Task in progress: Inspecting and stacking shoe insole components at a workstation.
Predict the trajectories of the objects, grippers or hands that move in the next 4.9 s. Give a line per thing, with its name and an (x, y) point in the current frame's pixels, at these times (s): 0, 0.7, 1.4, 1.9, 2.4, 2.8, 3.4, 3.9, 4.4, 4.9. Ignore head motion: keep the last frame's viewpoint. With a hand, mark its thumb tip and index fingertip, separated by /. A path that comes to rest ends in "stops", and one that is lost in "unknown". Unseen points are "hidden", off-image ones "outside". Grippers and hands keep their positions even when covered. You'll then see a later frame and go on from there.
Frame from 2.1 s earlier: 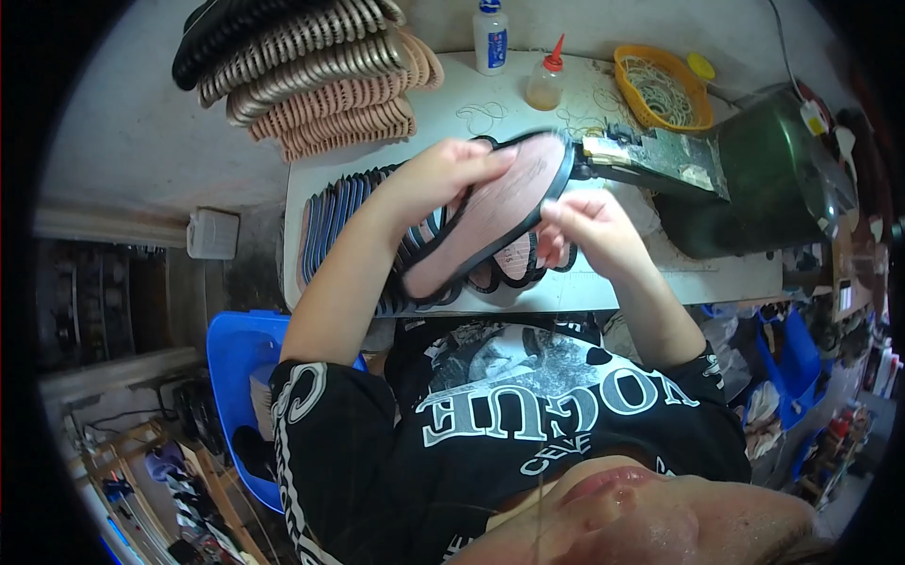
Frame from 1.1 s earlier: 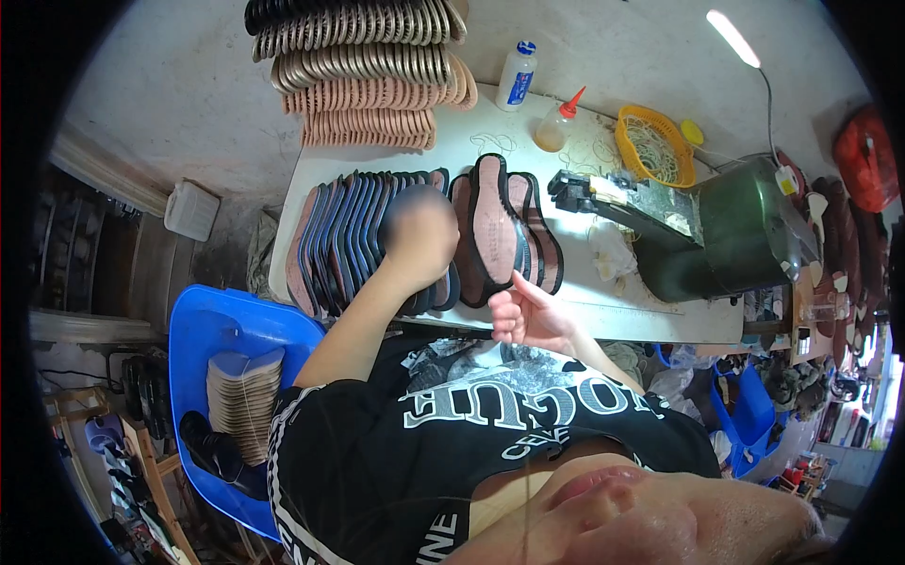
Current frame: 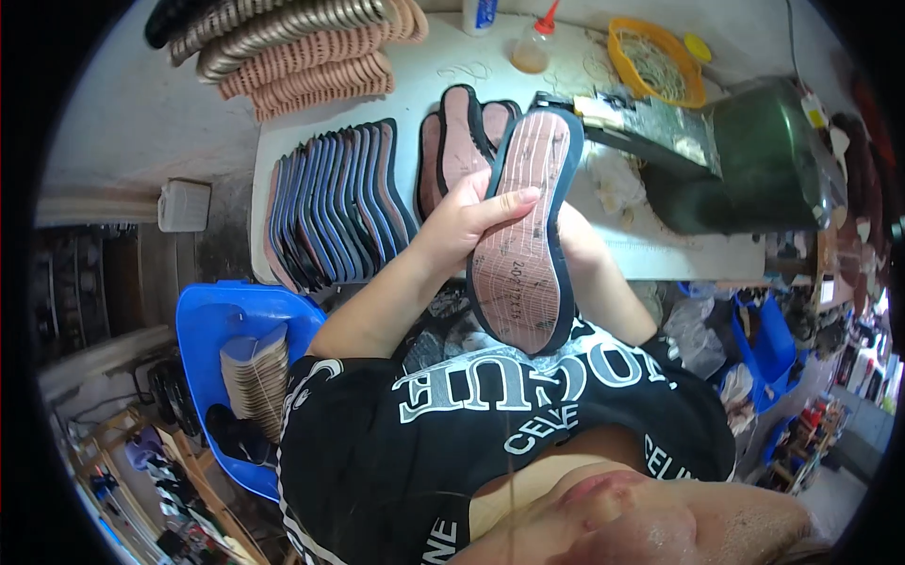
pink insole with black edging: (526, 230) (546, 132) (578, 117) (586, 93) (568, 90) (549, 102) (577, 165) (594, 149) (596, 122) (594, 96)
left hand: (524, 193)/(535, 179) (561, 83)/(542, 65) (568, 58)/(538, 58) (573, 78)/(581, 59) (565, 84)/(546, 69) (563, 85)/(531, 80) (576, 98)/(538, 127) (566, 96)/(526, 101) (561, 54)/(510, 69) (569, 89)/(586, 69)
right hand: (546, 217)/(504, 221) (569, 207)/(541, 194) (594, 174)/(562, 163) (578, 113)/(547, 108) (596, 105)/(552, 101) (599, 104)/(556, 108) (569, 165)/(546, 163) (579, 185)/(555, 189) (582, 163)/(555, 175) (596, 114)/(553, 125)

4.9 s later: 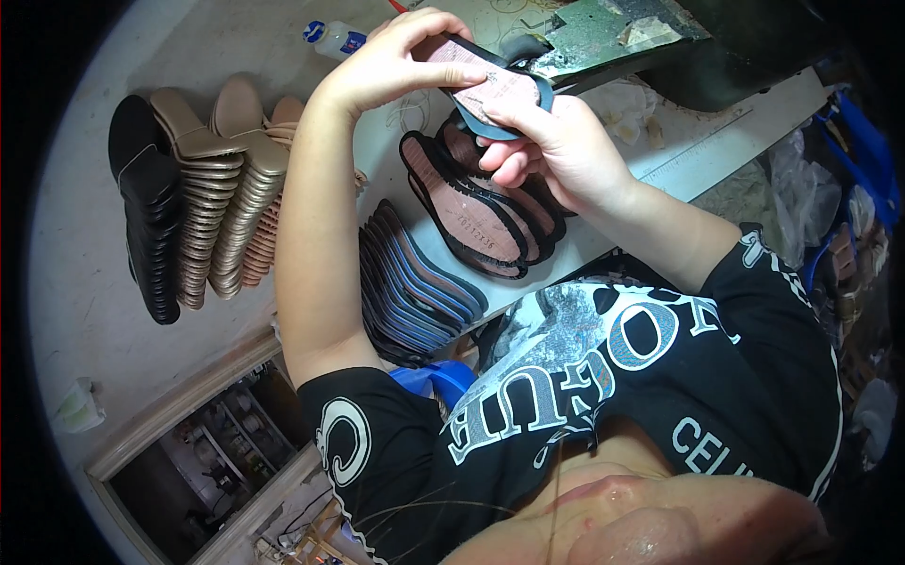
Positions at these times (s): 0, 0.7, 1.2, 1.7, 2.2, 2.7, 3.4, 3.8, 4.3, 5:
pink insole with black edging: (481, 85) (434, 149) (551, 186) (532, 127) (424, 252) (434, 291) (448, 298) (443, 303) (406, 321) (434, 297)
left hand: (470, 81)/(475, 36) (476, 101)/(457, 105) (503, 93)/(473, 138) (475, 48)/(447, 90) (339, 239)/(418, 153) (356, 253)/(414, 201) (397, 275)/(424, 201) (433, 310)/(418, 219) (357, 336)/(371, 227) (433, 253)/(412, 212)
right hand: (499, 99)/(483, 132) (509, 78)/(490, 128) (516, 144)/(508, 161) (560, 115)/(546, 133) (497, 266)/(479, 252) (511, 300)/(519, 292) (498, 265)/(493, 247) (509, 267)/(512, 251) (488, 219)/(493, 213) (482, 236)/(496, 231)

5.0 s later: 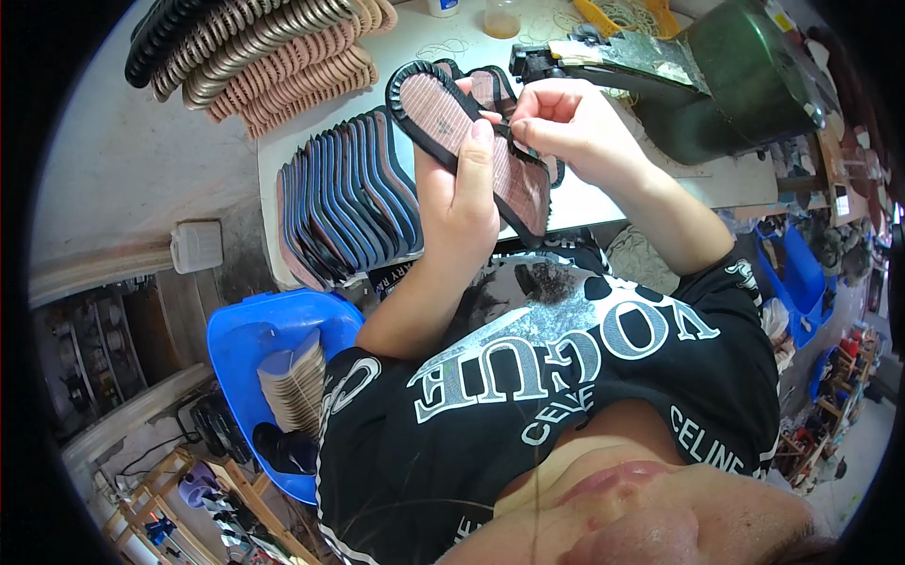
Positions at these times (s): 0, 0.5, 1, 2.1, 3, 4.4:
pink insole with black edging: (474, 148) (515, 132) (575, 77) (449, 149) stops
pink insole with black edging: (396, 172) (396, 172) (396, 172) (349, 186) (523, 185) (570, 57)
left hand: (474, 124)/(466, 88) (496, 76)/(488, 66) (543, 14)/(520, 22) (392, 179)/(386, 187) (529, 138)/(531, 121) (535, 11)/(513, 24)
right hand: (516, 139)/(528, 143) (562, 202)/(530, 205) (604, 118)/(581, 122) (492, 200)/(504, 223) (548, 169)/(520, 175) (580, 109)/(559, 109)

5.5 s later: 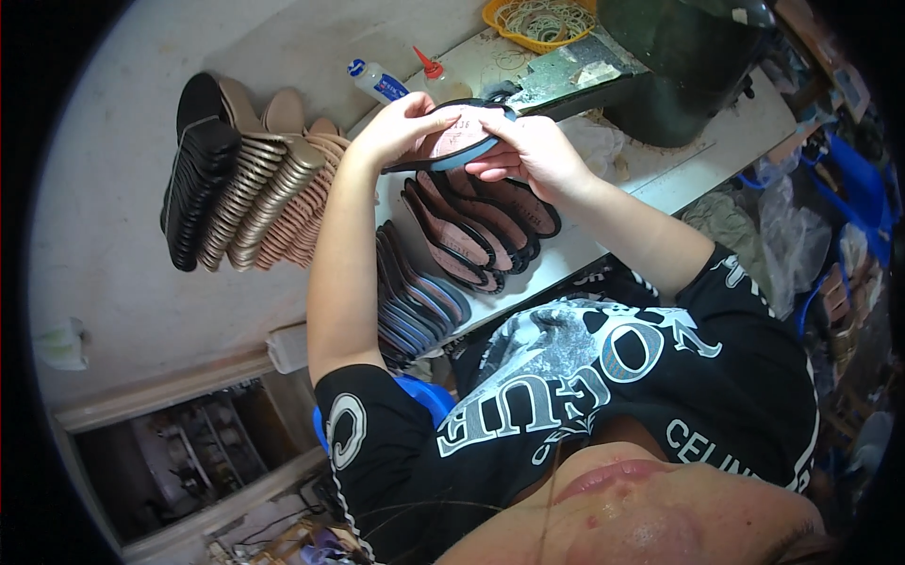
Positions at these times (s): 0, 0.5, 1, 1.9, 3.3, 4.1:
pink insole with black edging: (445, 138) (441, 153) (485, 197) (501, 154) (437, 142) (519, 185)
left hand: (455, 119)/(434, 120) (445, 127)/(422, 138) (470, 130)/(464, 163) (462, 112)/(440, 144) (467, 128)/(450, 131) (481, 126)/(456, 164)
right hand: (491, 114)/(473, 133) (487, 111)/(469, 130) (495, 146)/(485, 156) (535, 207)/(523, 222) (500, 114)/(478, 134) (544, 169)/(530, 186)

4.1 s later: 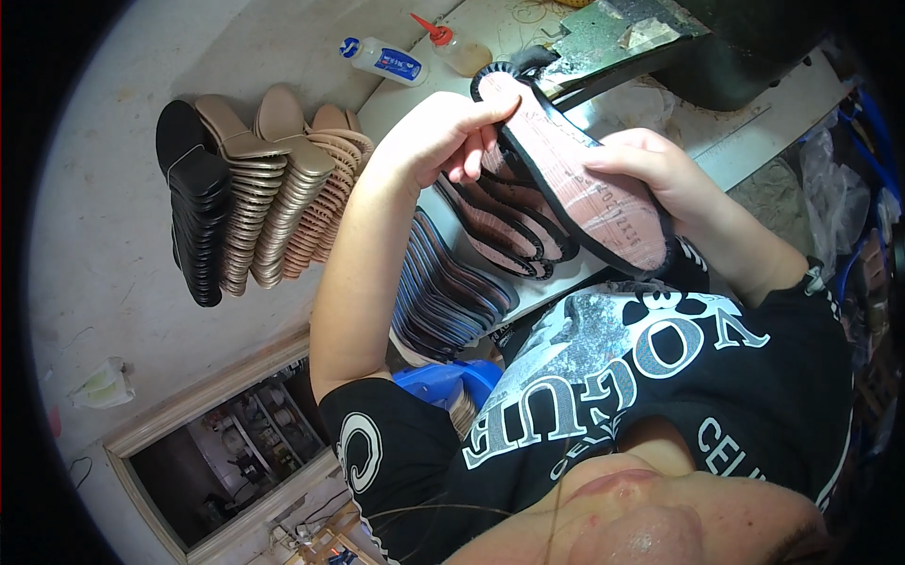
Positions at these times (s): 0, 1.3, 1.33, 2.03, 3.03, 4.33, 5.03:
pink insole with black edging: (568, 172) (465, 281) (465, 280) (481, 285) (483, 266) (494, 262) (551, 166)
left hand: (515, 101)/(490, 148) (422, 262)/(466, 211) (430, 260)/(468, 212) (472, 246)/(487, 214) (515, 237)/(515, 215) (494, 216)/(465, 196) (498, 85)/(513, 111)
right hand: (598, 157)/(581, 173) (509, 258)/(509, 238) (511, 257)/(516, 240) (523, 269)/(524, 255) (526, 226)/(536, 219) (533, 203)/(544, 203) (611, 195)/(588, 195)

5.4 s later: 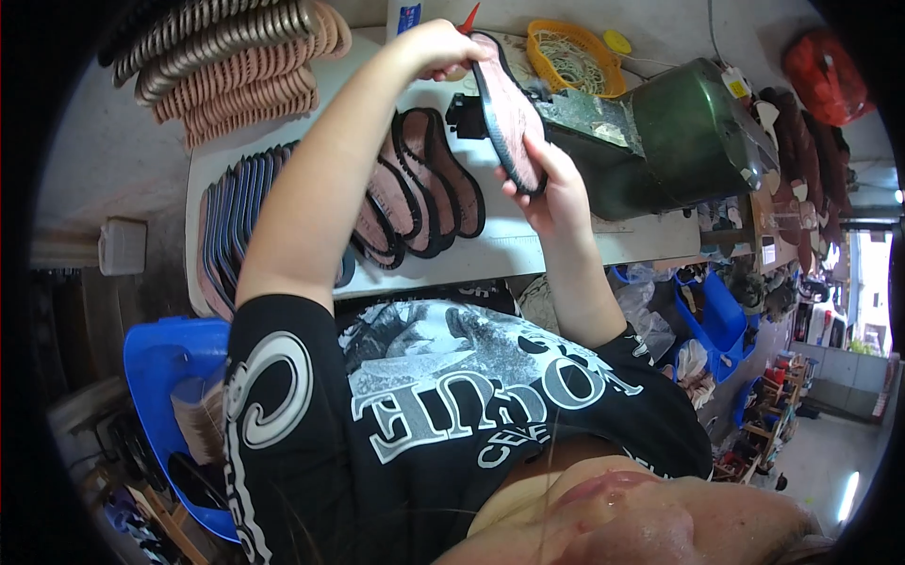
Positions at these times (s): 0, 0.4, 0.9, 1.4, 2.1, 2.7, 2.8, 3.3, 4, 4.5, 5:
pink insole with black edging: (506, 113) (393, 194) stops
pink insole with black edging: (320, 192) (320, 192) (312, 203) (360, 196) (439, 209) (471, 138) (488, 139) (517, 123) (493, 96) (468, 88) (449, 154)
left hand: (494, 58)/(462, 75) (346, 229)/(317, 207) (351, 252)/(339, 249) (355, 197)/(312, 164) (450, 206)/(453, 177) (480, 83)/(465, 80) (494, 83)/(470, 73) (521, 74)/(477, 70) (498, 94)/(498, 78) (487, 84)/(466, 75) (502, 108)/(453, 113)
right hand: (535, 141)/(506, 146) (405, 220)/(428, 224) (418, 233)/(413, 243) (434, 241)/(414, 219) (473, 219)/(451, 217) (497, 226)/(474, 214) (503, 216)/(480, 207) (533, 184)/(506, 185) (519, 115)/(490, 115) (523, 100)/(491, 109) (526, 117)/(507, 125)

